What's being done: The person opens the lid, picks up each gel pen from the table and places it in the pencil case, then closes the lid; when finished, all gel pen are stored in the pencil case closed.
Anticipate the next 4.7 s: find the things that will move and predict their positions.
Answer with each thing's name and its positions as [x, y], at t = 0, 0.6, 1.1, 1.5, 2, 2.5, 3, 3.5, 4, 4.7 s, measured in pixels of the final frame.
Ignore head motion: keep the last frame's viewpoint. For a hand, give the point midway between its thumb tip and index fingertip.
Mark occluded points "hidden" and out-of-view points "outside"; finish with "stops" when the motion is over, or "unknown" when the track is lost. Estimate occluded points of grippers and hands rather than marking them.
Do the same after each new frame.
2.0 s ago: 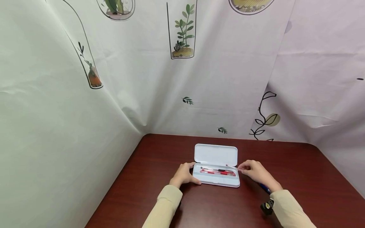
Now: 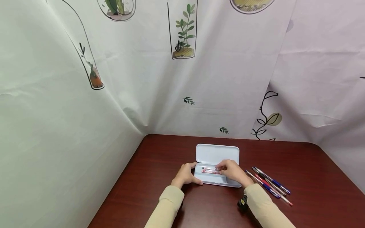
right hand: [217, 173] [224, 170] [232, 171] [241, 173] [253, 174] [264, 175] [270, 179] [273, 181] [272, 181] [270, 179]

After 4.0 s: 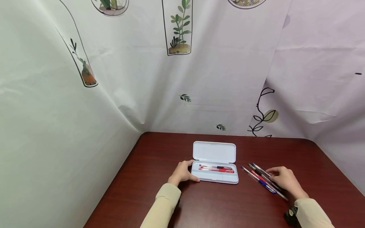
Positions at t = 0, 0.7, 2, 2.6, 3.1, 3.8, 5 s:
blue gel pen: [268, 175] [267, 174] [244, 167] [236, 167] [232, 167] [227, 166] [217, 165]
right hand: [269, 177] [266, 175] [243, 170] [236, 171] [234, 171] [229, 169] [219, 163]

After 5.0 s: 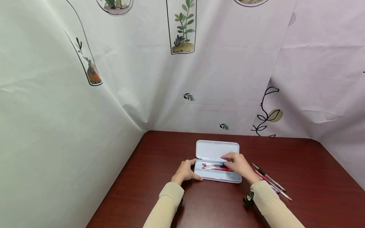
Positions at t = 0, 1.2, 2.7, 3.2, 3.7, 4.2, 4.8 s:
black gel pen: [269, 178] hidden [266, 173] [259, 169] [249, 167] [243, 166] [234, 167]
right hand: [222, 163] [252, 168] [263, 173] [256, 169] [247, 169] [240, 169] [232, 168]

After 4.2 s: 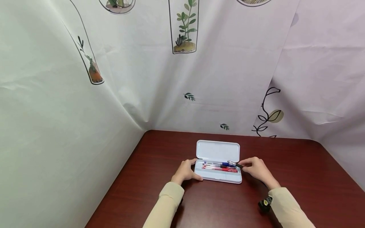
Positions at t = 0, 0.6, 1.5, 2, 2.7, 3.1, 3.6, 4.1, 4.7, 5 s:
black gel pen: [244, 167] [234, 167] [222, 166] stops
right hand: [240, 169] [233, 169] [219, 168] [226, 163] [238, 166] [247, 168] [257, 172] [265, 177] stops

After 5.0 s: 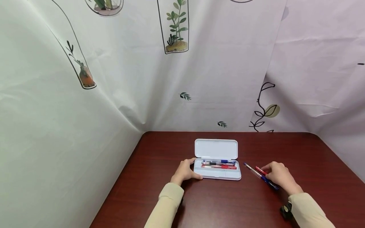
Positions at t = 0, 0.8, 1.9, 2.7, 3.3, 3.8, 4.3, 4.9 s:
red gel pen: [273, 179] [269, 173] [254, 168] [240, 165] [228, 163] [224, 163] [221, 165] [219, 166]
right hand: [264, 174] [260, 171] [247, 168] [233, 166] [220, 165] [216, 165] [213, 163] [223, 161]

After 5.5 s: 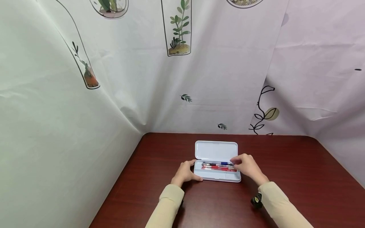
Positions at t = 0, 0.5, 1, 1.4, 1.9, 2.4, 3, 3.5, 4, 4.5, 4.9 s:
blue gel pen: [261, 179] [261, 179] [261, 179] [261, 179] [261, 178] [261, 178] [254, 171] [244, 167] [235, 168] [226, 166] [220, 165]
right hand: [232, 166] [241, 168] [250, 172] [256, 175] [258, 178] [257, 178] [251, 172] [242, 170] [233, 169] [225, 168] [219, 167]

